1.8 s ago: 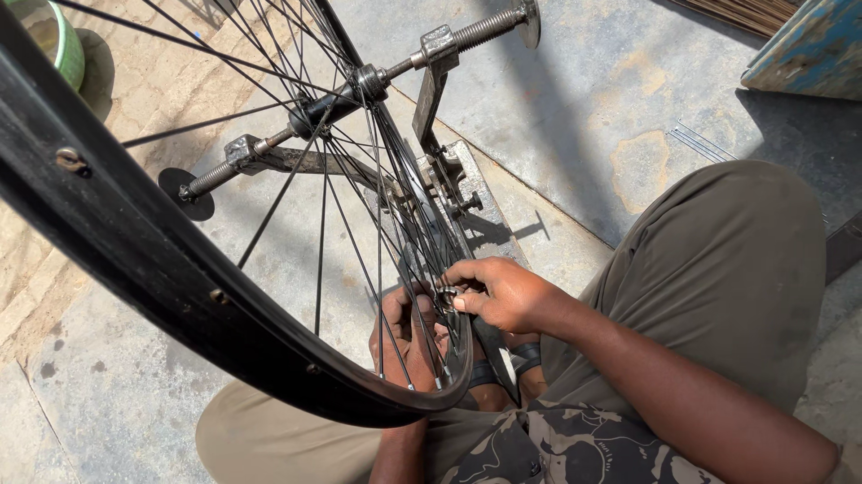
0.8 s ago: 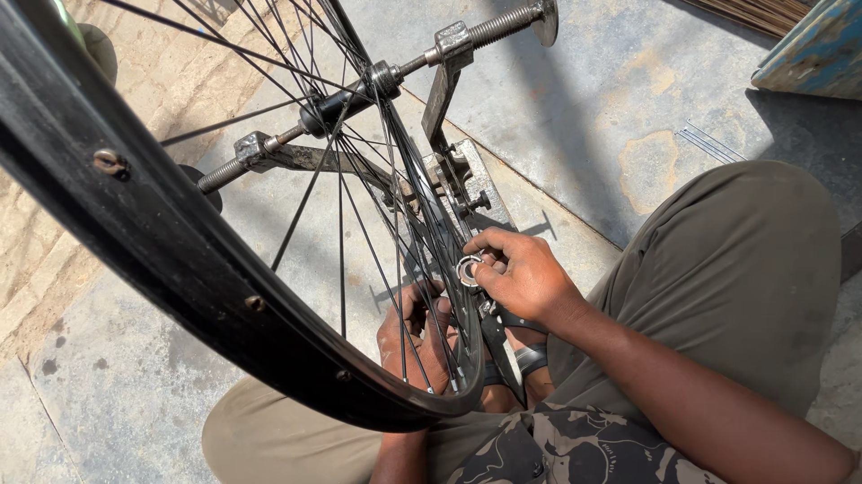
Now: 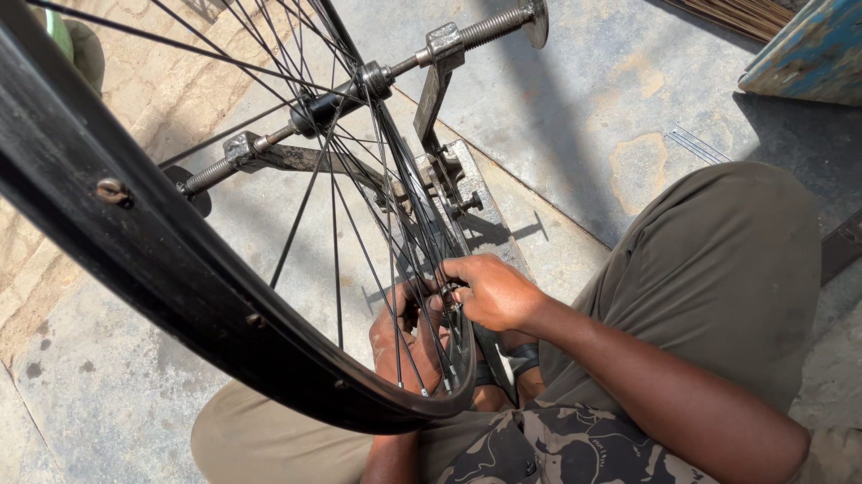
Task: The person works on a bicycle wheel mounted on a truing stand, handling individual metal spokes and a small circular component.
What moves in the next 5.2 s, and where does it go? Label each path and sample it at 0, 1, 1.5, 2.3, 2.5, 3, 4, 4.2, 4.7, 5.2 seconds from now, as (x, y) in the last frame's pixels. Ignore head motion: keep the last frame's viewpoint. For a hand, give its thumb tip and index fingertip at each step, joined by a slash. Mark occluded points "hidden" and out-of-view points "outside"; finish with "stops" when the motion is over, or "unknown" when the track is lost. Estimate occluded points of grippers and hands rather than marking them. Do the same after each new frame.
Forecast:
round metal spoke wrench: (448, 292) (454, 288) (450, 291) (449, 291) (449, 282) (452, 296) (450, 304) (452, 316) (447, 319) (415, 296)
left hand: (439, 295)/(436, 288) (437, 291)/(432, 286) (434, 293)/(432, 286) (438, 293)/(433, 288) (438, 291)/(432, 285) (437, 287)/(431, 285) (433, 311)/(438, 308) (448, 329)/(447, 309) (472, 312)/(443, 318) (417, 306)/(412, 291)
right hand: (453, 294)/(445, 288) (462, 291)/(457, 272) (455, 303)/(451, 278) (455, 289)/(446, 278) (452, 278)/(449, 263) (460, 297)/(457, 285) (454, 300)/(458, 285) (458, 317)/(454, 301) (462, 308)/(453, 295) (478, 317)/(466, 294)

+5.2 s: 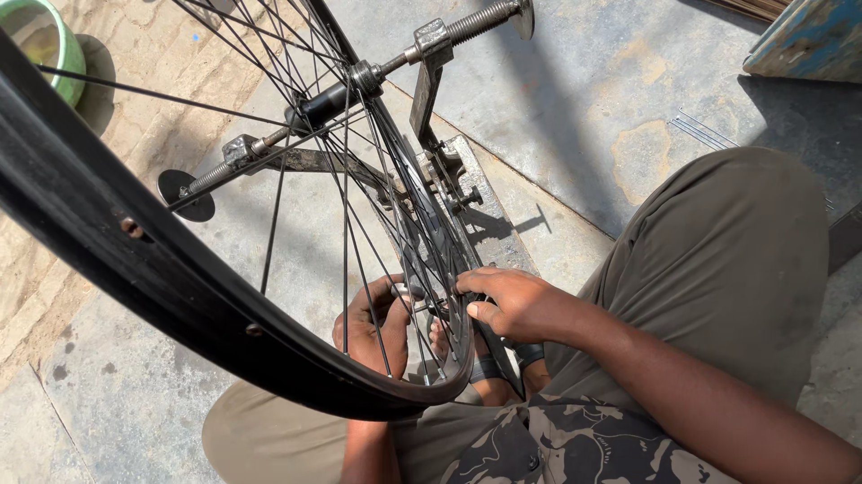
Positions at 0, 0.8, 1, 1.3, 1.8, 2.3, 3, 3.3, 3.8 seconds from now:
round metal spoke wrench: (407, 292) (442, 319) (440, 317) (439, 334) (436, 316) (414, 295) (431, 329) (435, 337) (436, 339)
left hand: (409, 301)/(404, 286) (441, 328)/(451, 305) (456, 320)/(440, 317) (445, 339)/(453, 314) (466, 318)/(443, 326) (414, 299)/(417, 283) (425, 337)/(430, 310) (414, 328)/(436, 311) (407, 350)/(436, 311)
right hand: (470, 310)/(459, 288) (473, 317)/(459, 293) (470, 316)/(456, 289) (470, 328)/(455, 305) (472, 333)/(457, 296) (473, 357)/(466, 316) (470, 339)/(461, 297) (472, 349)/(464, 309) (479, 362)/(471, 329)

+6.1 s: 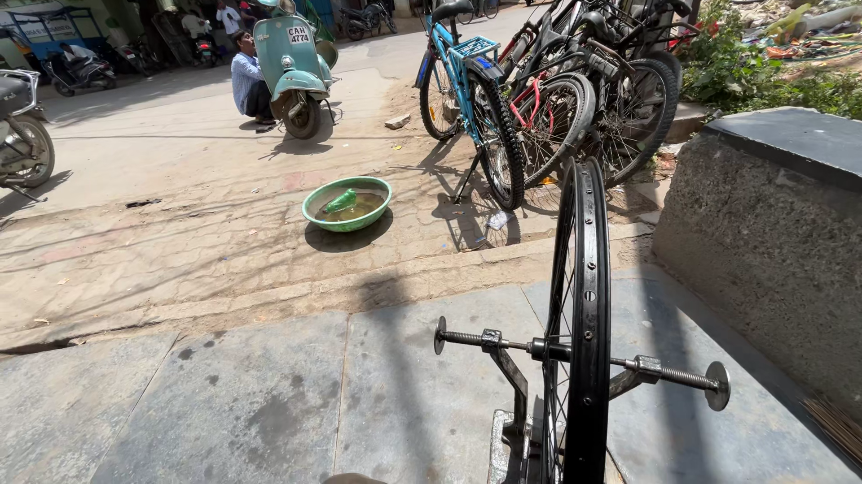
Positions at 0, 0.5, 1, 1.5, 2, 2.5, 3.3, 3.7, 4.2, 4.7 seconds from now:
black spoked bicycle wheel: (560, 350) (560, 350) (567, 348) (587, 341) (611, 344) (602, 345) (551, 333) (575, 340) (593, 347) (567, 340)

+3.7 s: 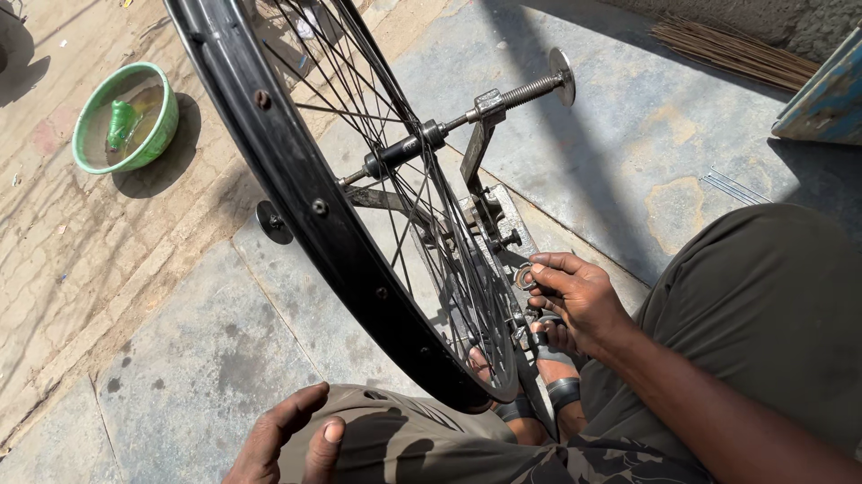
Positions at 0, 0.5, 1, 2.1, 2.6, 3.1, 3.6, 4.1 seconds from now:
left hand: (334, 419)/(312, 400) (488, 418)/(490, 384) (473, 373)/(461, 345) (509, 408)/(453, 346) (494, 391)/(480, 363) (495, 385)/(485, 372) (507, 386)/(495, 357) (346, 428)/(350, 384)

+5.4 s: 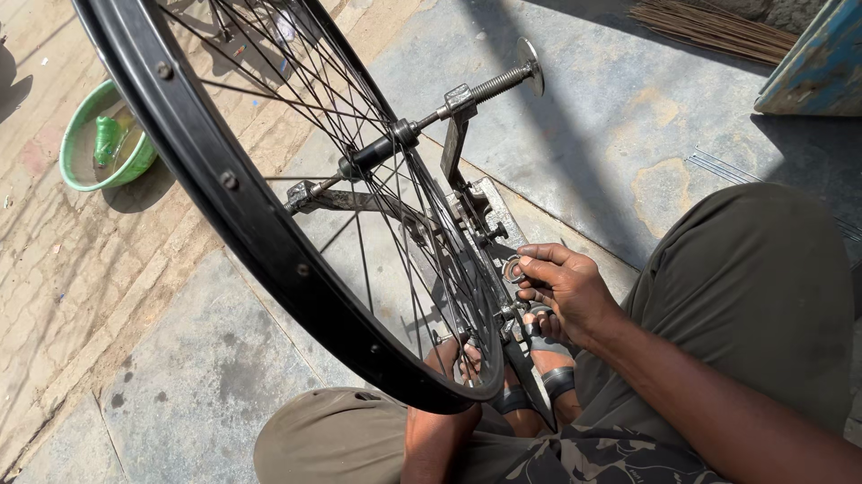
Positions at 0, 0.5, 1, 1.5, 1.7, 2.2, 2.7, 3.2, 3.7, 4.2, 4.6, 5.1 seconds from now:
round metal spoke wrench: (515, 269) (513, 268) (513, 268) (512, 269) (513, 270) (513, 269) (513, 269) (514, 269) (514, 271) (506, 279) (481, 308) (474, 321)
left hand: (477, 366)/(458, 334) (473, 360)/(469, 343) (480, 349)/(469, 347) (484, 380)/(479, 359) (492, 376)/(482, 355) (484, 384)/(479, 354) (375, 394)/(367, 373) (468, 363)/(453, 343) (488, 387)/(481, 365) (494, 370)/(473, 347) (451, 321)/(452, 312) (453, 303)/(472, 310)
right hand: (528, 260)/(519, 256) (527, 262)/(518, 256) (526, 261)/(518, 258) (525, 262)/(517, 256) (525, 263)/(516, 259) (527, 262)/(518, 258) (526, 262)/(517, 256) (527, 261)/(518, 257) (526, 263)/(519, 258) (517, 271)/(509, 264) (486, 310)/(482, 296) (478, 328)/(472, 316)

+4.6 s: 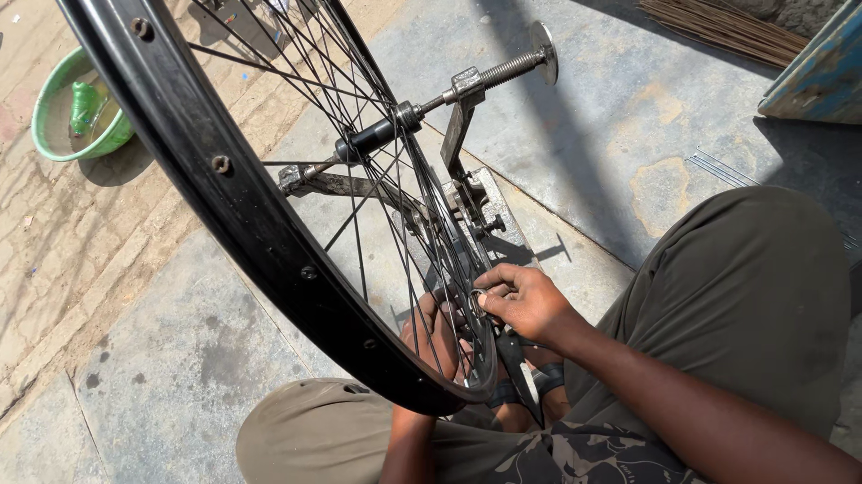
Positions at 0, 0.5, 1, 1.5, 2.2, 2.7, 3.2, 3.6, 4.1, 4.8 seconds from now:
round metal spoke wrench: (478, 300) (472, 314) (469, 324) (471, 330) (478, 341) (471, 321) (467, 320) (438, 310) (464, 307) (481, 304)
left hand: (448, 313)/(449, 303) (451, 295)/(469, 302) (464, 326)/(465, 314) (488, 326)/(461, 326) (467, 345)/(472, 323) (490, 321)/(469, 317) (462, 319)/(459, 307) (438, 305)/(432, 290) (459, 308)/(454, 294) (456, 310)/(454, 301)
right hand: (483, 302)/(479, 287) (475, 321)/(469, 308) (475, 312)/(478, 302) (489, 294)/(482, 284) (488, 340)/(462, 331) (493, 342)/(476, 311) (476, 319)/(470, 308) (488, 298)/(478, 292) (487, 304)/(477, 297) (482, 302)/(473, 288)

